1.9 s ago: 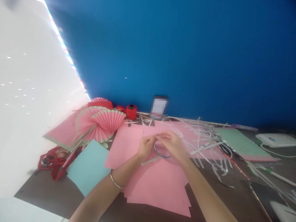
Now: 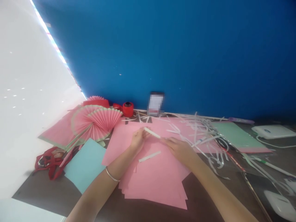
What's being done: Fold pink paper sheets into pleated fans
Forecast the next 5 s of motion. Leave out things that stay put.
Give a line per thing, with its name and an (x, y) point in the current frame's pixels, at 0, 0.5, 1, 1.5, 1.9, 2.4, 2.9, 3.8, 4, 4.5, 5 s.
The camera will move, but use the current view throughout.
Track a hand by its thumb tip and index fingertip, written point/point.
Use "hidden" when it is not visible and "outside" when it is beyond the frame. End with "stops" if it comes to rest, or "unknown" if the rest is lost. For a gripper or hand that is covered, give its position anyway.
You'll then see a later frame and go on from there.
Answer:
tape roll: (168, 141) (168, 141) (165, 141) (168, 142) (167, 142) (170, 142) (169, 143) (168, 146) (169, 145) (176, 146) (174, 142)
pale green paper strip: (152, 133) (152, 131) (150, 132) (150, 131) (150, 131) (152, 134) (156, 138) (151, 139) (151, 139) (148, 133) (146, 132)
left hand: (144, 127)/(147, 128) (141, 125)/(147, 125) (151, 131)/(153, 129) (148, 129)/(149, 126) (146, 128)/(150, 127) (145, 128)/(145, 125) (158, 141)/(161, 141) (159, 144)/(162, 145) (159, 144)/(162, 145) (153, 133)/(154, 136) (150, 130)/(153, 135)
right hand: (172, 144)/(160, 139) (170, 143)/(159, 137) (167, 144)/(157, 138) (169, 142)/(160, 137) (170, 143)/(160, 137) (166, 140)/(163, 138) (166, 142)/(164, 138) (165, 142)/(163, 142) (166, 143)/(163, 144) (177, 148)/(173, 145) (183, 146)/(178, 137)

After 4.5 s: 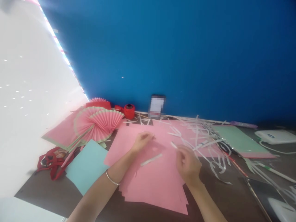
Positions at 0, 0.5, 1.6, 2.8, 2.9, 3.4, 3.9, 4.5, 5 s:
tape roll: (177, 149) (175, 145) (205, 148) stops
pale green paper strip: (149, 136) (148, 134) (136, 124) (143, 137) (144, 138) (150, 136) (146, 129) (163, 150) (162, 158)
pale green paper strip: (151, 160) (151, 160) (151, 160) (146, 152) (146, 153) (149, 153) (160, 159) stops
left hand: (154, 135)/(155, 138) (151, 133)/(154, 137) (136, 119)/(137, 121) (138, 127)/(138, 127) (139, 128)/(139, 127) (140, 129)/(139, 128) (145, 135)/(143, 130) (155, 156)/(155, 151) (156, 146)/(157, 147)
right hand: (178, 151)/(174, 148) (184, 149)/(179, 140) (163, 158)/(158, 148) (152, 157)/(153, 160) (152, 157)/(154, 161) (153, 157)/(152, 157) (156, 153)/(155, 152) (159, 150)/(157, 150) (158, 151)/(160, 147)

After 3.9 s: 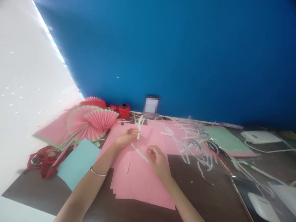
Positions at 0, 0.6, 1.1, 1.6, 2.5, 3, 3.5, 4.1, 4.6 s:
pale green paper strip: (139, 128) (154, 149) (153, 156) (150, 145) (152, 145) stops
left hand: (138, 134)/(136, 130) (147, 154)/(147, 150) (148, 145)/(149, 145) (146, 141)/(147, 137) (152, 146)/(152, 140) stops
right hand: (147, 151)/(147, 151) (150, 149)/(149, 149) (149, 150)/(152, 146) (154, 147)/(155, 147) (155, 148)/(153, 147) (154, 150)/(151, 148) (155, 150)/(152, 149) stops

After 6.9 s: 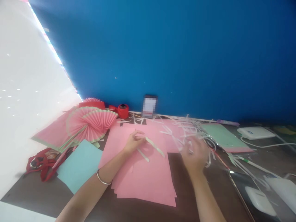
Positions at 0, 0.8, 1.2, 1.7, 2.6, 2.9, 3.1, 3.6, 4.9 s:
pale green paper strip: (154, 147) (163, 150) (158, 149) (158, 149) (157, 149) (157, 149) (161, 150) (153, 144) (151, 141)
pale green paper strip: (143, 155) (146, 157) (141, 148) (141, 145) (139, 133) (138, 130) (133, 131) stops
left hand: (147, 139)/(143, 135) (144, 155)/(142, 150) (132, 143)/(134, 140) (133, 145)/(130, 144) (143, 137)/(139, 131) (142, 139)/(138, 137) (145, 138)/(142, 141) (146, 137)/(150, 138) (146, 136)/(151, 139)
right hand: (187, 145)/(187, 137) (162, 143)/(163, 142) (158, 146)/(160, 145) (158, 146)/(159, 145) (157, 146)/(158, 146) (157, 146)/(157, 145) (162, 146)/(161, 145) (148, 136)/(149, 140) (147, 136)/(149, 138)

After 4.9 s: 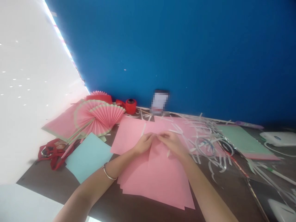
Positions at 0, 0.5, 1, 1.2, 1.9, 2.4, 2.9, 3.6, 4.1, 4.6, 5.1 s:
pale green paper strip: (161, 139) (158, 137) (159, 137) (159, 137) (160, 138) (159, 136) (158, 136) (159, 136) (160, 137) (157, 134) (155, 133)
pink paper sheet: (160, 169) (158, 169) (157, 169) (157, 169) (157, 169) (156, 168) (155, 168) (156, 168) (156, 168) (154, 169) (153, 169)
left hand: (155, 134)/(160, 138) (153, 133)/(158, 138) (153, 133)/(157, 139) (154, 134)/(156, 139) (155, 135)/(156, 141) (158, 140)/(160, 139) (156, 139)/(159, 137) (154, 132)/(155, 141) (158, 139)/(160, 139) (156, 139)/(157, 143) (156, 138)/(150, 143)
right hand: (157, 134)/(158, 137) (158, 137)/(160, 138) (163, 137)/(163, 139) (163, 136)/(162, 137) (163, 137)/(161, 138) (162, 135)/(161, 134) (159, 133)/(159, 131) (161, 136)/(159, 135) (161, 133)/(160, 133) (155, 132)/(154, 132) (155, 132)/(153, 130)

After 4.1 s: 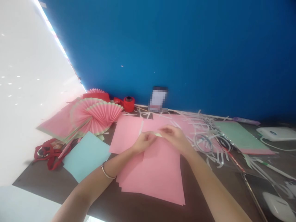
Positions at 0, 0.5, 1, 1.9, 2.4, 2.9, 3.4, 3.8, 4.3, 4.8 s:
pale green paper strip: (158, 134) (155, 131) (154, 131) (152, 126) (150, 126) (159, 137) (157, 133) stops
left hand: (156, 136)/(158, 136) (155, 136)/(156, 140) (155, 136)/(149, 141) (153, 137)/(147, 140) (153, 138)/(147, 142) (153, 132)/(154, 136) (152, 132)/(157, 134) stops
right hand: (160, 131)/(158, 130) (153, 130)/(152, 129) (153, 130)/(151, 128) (150, 127)/(149, 126) (151, 122)/(151, 123) (158, 132)/(160, 131) (154, 131)/(159, 133) stops

